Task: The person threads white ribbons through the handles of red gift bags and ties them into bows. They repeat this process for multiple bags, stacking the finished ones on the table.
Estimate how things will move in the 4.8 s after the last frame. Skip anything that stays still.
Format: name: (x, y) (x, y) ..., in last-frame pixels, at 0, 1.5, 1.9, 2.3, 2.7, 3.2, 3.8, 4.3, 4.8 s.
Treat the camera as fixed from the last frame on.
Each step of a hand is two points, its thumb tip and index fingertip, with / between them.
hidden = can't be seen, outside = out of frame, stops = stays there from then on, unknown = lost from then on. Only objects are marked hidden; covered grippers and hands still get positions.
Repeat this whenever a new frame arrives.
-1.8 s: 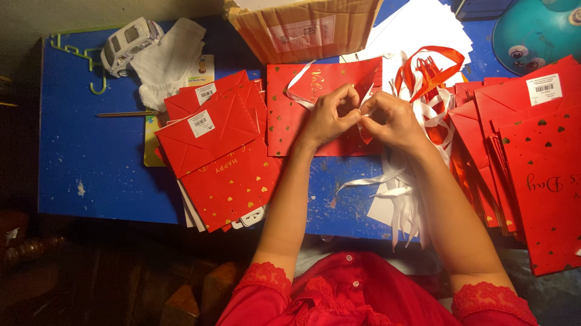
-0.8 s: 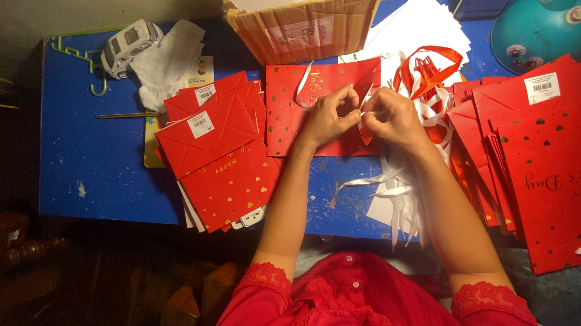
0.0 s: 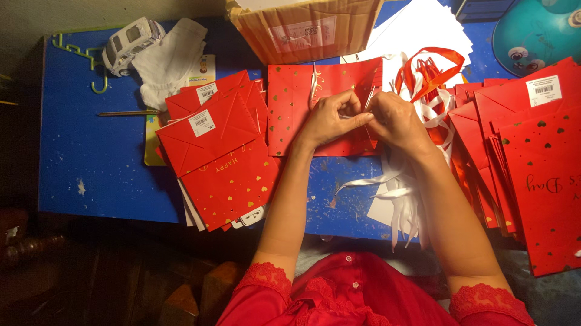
red gift bag with gold hearts: (324, 109) (319, 123) (325, 119) (319, 118) (321, 115) stops
white ribbon: (314, 92) (330, 122) (356, 117) (340, 106) (345, 103) (347, 114) (355, 121) (356, 121) (343, 119)
left hand: (371, 117)/(355, 114) (311, 101)/(314, 101) (359, 123)/(364, 110) (357, 130)/(351, 127) (360, 123)/(355, 123) (356, 119)/(353, 119) (360, 123)/(358, 119) (366, 127)/(352, 125) (361, 121)/(356, 121)
right hand: (368, 119)/(376, 112) (364, 136)/(360, 121) (373, 138)/(371, 133) (365, 130)/(356, 108) (376, 117)/(386, 110) (367, 127)/(360, 117) (373, 123)/(371, 111) (371, 124)/(364, 113) (375, 122)/(379, 120)

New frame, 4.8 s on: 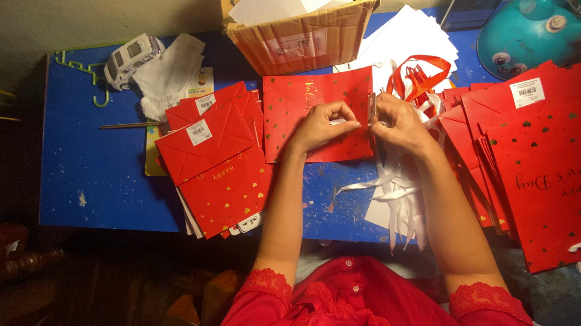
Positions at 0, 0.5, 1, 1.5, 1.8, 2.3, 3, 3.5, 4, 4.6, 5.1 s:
red gift bag with gold hearts: (319, 117) (319, 115) (318, 112) (317, 109) (317, 109) (317, 107) (311, 108) stops
white ribbon: (340, 121) (351, 121) (348, 119) (361, 113) (354, 113) (355, 119) (351, 116) (351, 120) hidden hidden hidden
left hand: (358, 124)/(353, 124) (352, 115)/(354, 113) (353, 114)/(354, 109) (353, 115)/(354, 109) (352, 115)/(356, 111) (353, 126)/(354, 119) (350, 119)/(349, 116) (349, 124)/(350, 119) (353, 123)/(346, 115) (352, 119)/(343, 106) (357, 105)/(347, 91)
right hand: (373, 124)/(376, 122) (371, 124)/(368, 115) (365, 123)/(362, 114) (366, 123)/(362, 110) (368, 115)/(364, 103) (372, 115)/(369, 109) (368, 113)/(367, 104) (368, 117)/(365, 113) (366, 118)/(357, 115) (405, 84)/(391, 82) (400, 91)/(380, 88)

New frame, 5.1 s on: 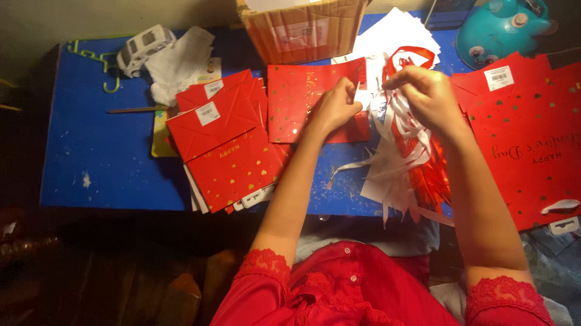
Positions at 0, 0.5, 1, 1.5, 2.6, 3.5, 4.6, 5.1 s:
red gift bag with gold hearts: (318, 102) (326, 117) (321, 117) (287, 70) (225, 118) (216, 141) stops
loose white ribbon: hidden hidden hidden hidden (419, 207) (472, 114) hidden hidden
left hand: (360, 103)/(351, 90) (318, 100)/(312, 95) (297, 86)/(289, 84) (219, 83)/(214, 81) (229, 191)/(203, 185) (424, 220)/(432, 215) (419, 135)/(417, 119) (418, 143)/(408, 107)
right hand: (403, 85)/(385, 83) (337, 142)/(325, 128) (335, 139)/(321, 123) (326, 59)/outside (256, 165)/(244, 161) (531, 74)/(503, 77) (422, 166)/(425, 155) (380, 191)/(396, 173)

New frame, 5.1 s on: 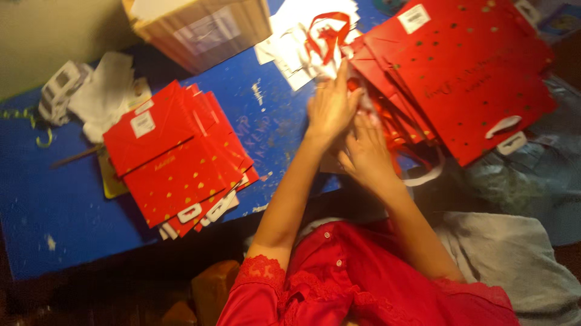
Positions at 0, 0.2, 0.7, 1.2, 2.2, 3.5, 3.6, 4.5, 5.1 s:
red gift bag with gold hearts: (458, 72) (458, 72) (462, 73) (381, 70) (266, 122) (248, 107) (248, 107) (254, 104) (256, 100)
white ribbon: hidden hidden hidden hidden (300, 58) (279, 90) (279, 90) (271, 83) (278, 88)
left hand: (360, 95)/(341, 62) (380, 90)/(375, 50) (426, 117)/(432, 80) (389, 139)/(360, 105) (311, 103)/(301, 102) (273, 72)/(271, 77) (273, 74)/(274, 81) (257, 63)/(270, 63) (278, 70)/(279, 69)
right hand: (339, 152)/(348, 131) (378, 143)/(391, 115) (442, 151)/(466, 121) (471, 124)/(474, 108) (297, 62)/(291, 58) (295, 59)/(294, 68) (295, 60)/(291, 63) (286, 73)/(290, 70) (287, 71)/(289, 67)

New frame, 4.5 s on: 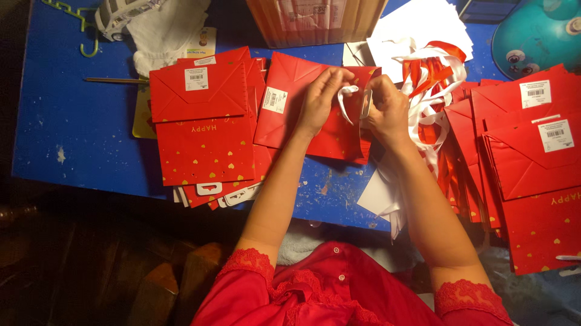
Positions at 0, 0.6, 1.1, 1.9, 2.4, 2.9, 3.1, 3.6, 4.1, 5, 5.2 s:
left hand: (339, 72)/(352, 76) (357, 87)/(358, 86) (352, 85)/(354, 85) (362, 91)/(361, 79) (357, 83)/(357, 84) (363, 92)/(357, 80) (364, 94)/(357, 93) (362, 90)/(357, 91) (360, 91)/(354, 91) (352, 79)/(347, 78) (364, 99)/(362, 81)
right hand: (363, 93)/(369, 92) (365, 91)/(369, 88) (362, 96)/(370, 91) (370, 90)/(367, 89) (375, 92)/(372, 92) (377, 91)/(374, 93) (376, 91)/(375, 95) (371, 98)/(368, 91) stops

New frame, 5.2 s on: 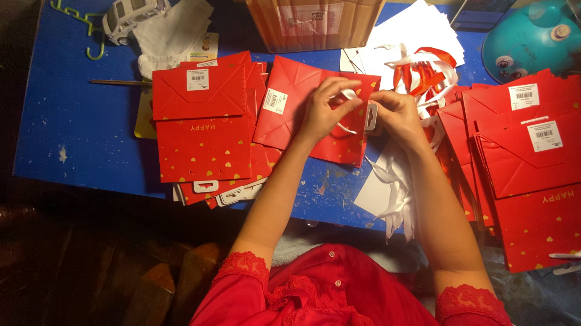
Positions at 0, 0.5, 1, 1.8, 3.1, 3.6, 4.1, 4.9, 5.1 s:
white ribbon: (346, 98) (338, 98) (341, 100) (346, 94) (339, 102) (340, 104) (340, 105) (313, 77) (308, 91)
left hand: (359, 103)/(356, 86) (349, 92)/(350, 92) (358, 99)/(355, 99) (358, 100)/(355, 92) (356, 91)/(352, 91) (361, 99)/(357, 97) (360, 97)/(355, 97) (353, 102)/(346, 96) (361, 144)/(351, 133)
right hand: (370, 104)/(364, 104) (369, 100)/(365, 103) (369, 102)/(365, 106) (371, 99)/(368, 102) (373, 104)/(370, 103) (373, 100)/(372, 102) (374, 100)/(373, 101) (373, 98)/(369, 94) (375, 99)/(371, 92)

